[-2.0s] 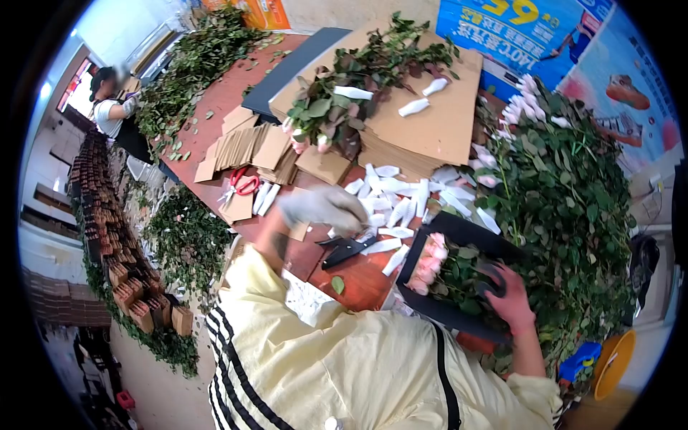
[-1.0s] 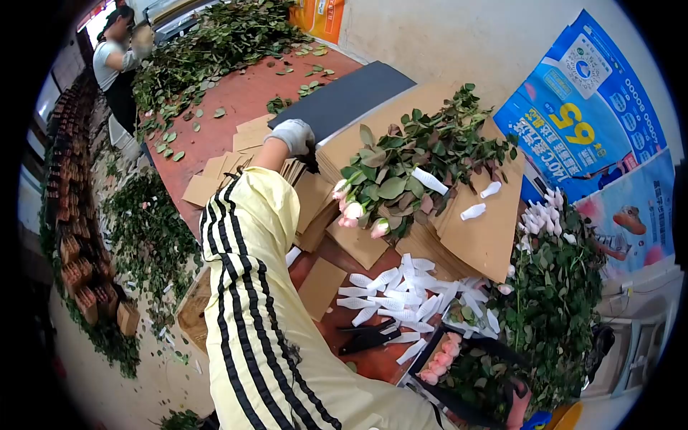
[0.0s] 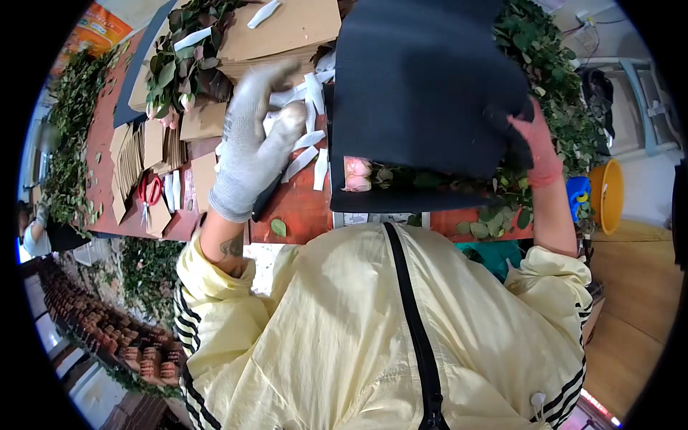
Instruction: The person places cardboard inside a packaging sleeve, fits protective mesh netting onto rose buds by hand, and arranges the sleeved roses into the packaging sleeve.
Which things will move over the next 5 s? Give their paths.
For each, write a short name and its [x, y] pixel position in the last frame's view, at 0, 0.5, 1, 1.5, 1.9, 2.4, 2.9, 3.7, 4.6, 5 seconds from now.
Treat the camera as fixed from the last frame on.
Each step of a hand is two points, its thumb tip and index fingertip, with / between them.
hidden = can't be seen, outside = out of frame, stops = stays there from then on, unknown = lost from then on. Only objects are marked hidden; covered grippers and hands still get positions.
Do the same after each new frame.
black corrugated wrapping sheet: [419, 97] [408, 133] [389, 131] [386, 131] [387, 128] [393, 129] [393, 132] [393, 128] [396, 122] [394, 113]
small brown cardboard rectangle: [204, 183] [204, 183] [204, 183] [204, 183] [206, 177] [226, 152] [371, 155] [377, 149] [370, 151] [369, 151]
left hand: [310, 106]/[299, 67] [347, 152]/[343, 168] [345, 171]/[335, 178] [266, 192]/[246, 162] [221, 190]/[195, 186] [216, 171]/[218, 163] [329, 160]/[328, 155] [343, 162]/[327, 172] [364, 174]/[371, 152] [365, 170]/[367, 153]
right hand: [493, 109]/[499, 88] [445, 137]/[442, 118] [386, 180]/[367, 161] [379, 183]/[365, 159] [379, 183]/[365, 160] [375, 184]/[361, 155] [381, 147]/[374, 132] [387, 140]/[387, 143] [397, 155]/[404, 156] [425, 6]/[430, 6]

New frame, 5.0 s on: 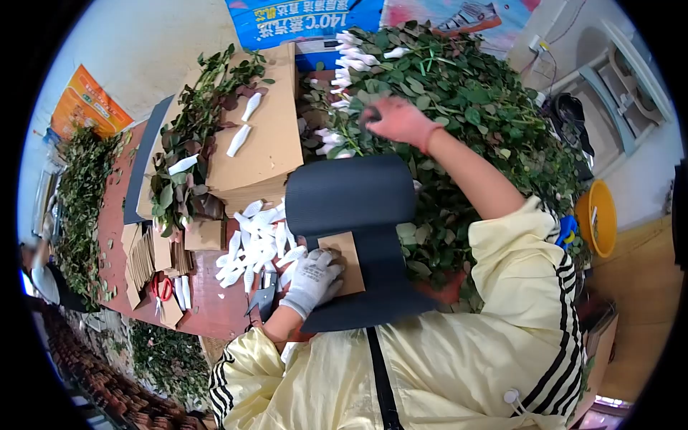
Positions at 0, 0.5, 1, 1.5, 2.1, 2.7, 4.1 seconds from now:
bunch of pink roses with mesh-covered buds: hidden hidden hidden hidden [384, 110] [409, 87] [394, 120]
single leafy rose with mesh-covered bud: hidden [383, 119] [390, 119] [404, 28] [434, 52] stops
right hand: [366, 123]/[373, 118] [374, 122]/[378, 117] [392, 119]/[395, 114] [469, 50]/[468, 47] [390, 123]/[391, 100] [413, 86]/[407, 72] [387, 137]/[384, 124]

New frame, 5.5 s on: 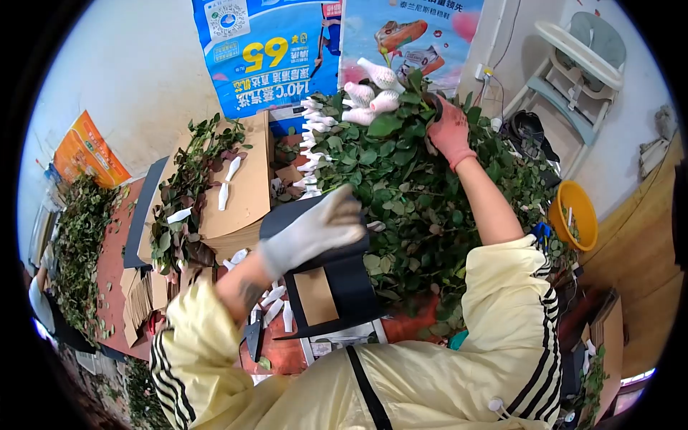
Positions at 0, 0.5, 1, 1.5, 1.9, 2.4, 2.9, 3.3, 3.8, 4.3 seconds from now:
bunch of pink roses with mesh-covered buds: [406, 113] [424, 135] [415, 143] [571, 125] [625, 193] [596, 383] outside outside outside outside
left hand: [361, 232]/[347, 188] [432, 152]/[432, 139] [418, 153]/[421, 144] [355, 200]/[348, 161] [258, 347]/[268, 304] outside/[293, 411] outside outside outside outside
right hand: [425, 112]/[424, 95] [437, 164]/[450, 124] [430, 167]/[437, 130] [585, 132]/[584, 125] [651, 204]/[661, 190] [625, 354]/[649, 320] outside/[360, 427] outside/[311, 424] outside/[313, 422] outside/[315, 422]

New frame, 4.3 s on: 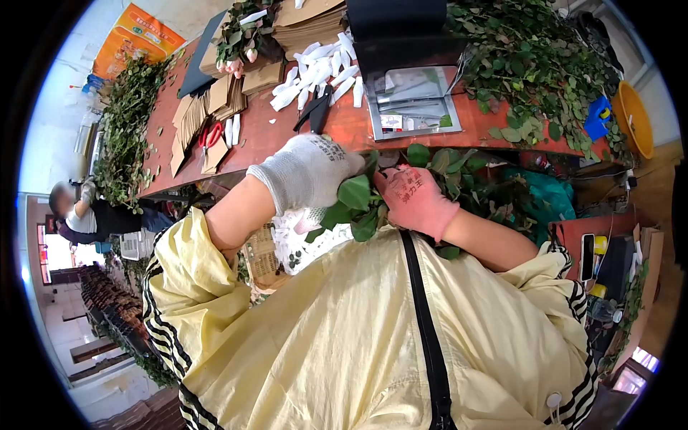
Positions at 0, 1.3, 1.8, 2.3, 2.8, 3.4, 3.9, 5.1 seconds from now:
bunch of pink roses with mesh-covered buds: [376, 199] [402, 141] [444, 190] [423, 219] [431, 208] [451, 198] [429, 164] hidden
left hand: [334, 186]/[340, 176] [390, 165]/[395, 140] [354, 189]/[352, 132] [362, 288]/[414, 157] [376, 265]/[407, 146] [419, 228]/[425, 175] [420, 225]/[369, 113] [318, 50]/[322, 43]
right hand: [390, 198]/[378, 177] [418, 171]/[419, 114] [438, 201]/[442, 161] [424, 196]/[408, 166] [429, 189]/[406, 169] [438, 217]/[430, 182] [411, 194]/[411, 160] [572, 7]/outside

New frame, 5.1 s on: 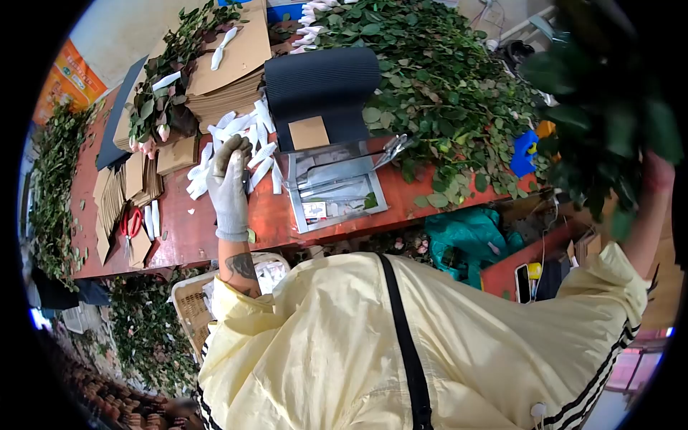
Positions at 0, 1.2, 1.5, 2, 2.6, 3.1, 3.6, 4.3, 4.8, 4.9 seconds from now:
bunch of pink roses with mesh-covered buds: [607, 102] [351, 125] [354, 132] [352, 131] [351, 132] [352, 137] [348, 130] [346, 137] stops
left hand: [234, 154]/[237, 139] [304, 144]/[302, 122] [307, 161]/[314, 141] [302, 154]/[307, 141] [287, 134]/[290, 129] [318, 147]/[309, 142] [312, 142]/[299, 143] [299, 142]/[293, 124] [289, 143]/[287, 132] [285, 141]/[284, 142]
right hand: [544, 108]/[540, 58] [381, 127]/[364, 105] [344, 130]/[327, 115] [342, 125]/[334, 107] [354, 126]/[341, 108] [353, 120]/[344, 105] [346, 137]/[334, 126] [334, 143]/[334, 133] [330, 139]/[329, 137] [331, 140]/[329, 138]

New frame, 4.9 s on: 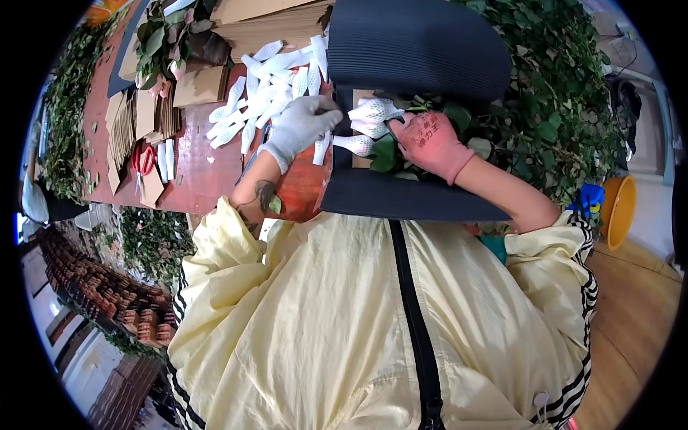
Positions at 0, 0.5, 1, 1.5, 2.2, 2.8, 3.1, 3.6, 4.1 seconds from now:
left hand: [342, 114]/[340, 109] [350, 122]/[348, 117] [351, 126]/[347, 114] [348, 125]/[343, 125] [359, 128]/[344, 127] [354, 129]/[343, 122] [364, 142]/[379, 130] [367, 135]/[379, 130] [367, 145]/[378, 138]
right hand: [405, 134]/[402, 128] [403, 134]/[398, 128] [406, 137]/[406, 127] [400, 138]/[403, 128] [398, 141]/[400, 127] [400, 140]/[400, 128] [398, 144]/[396, 125] [397, 166]/[395, 146] [410, 169]/[396, 149]

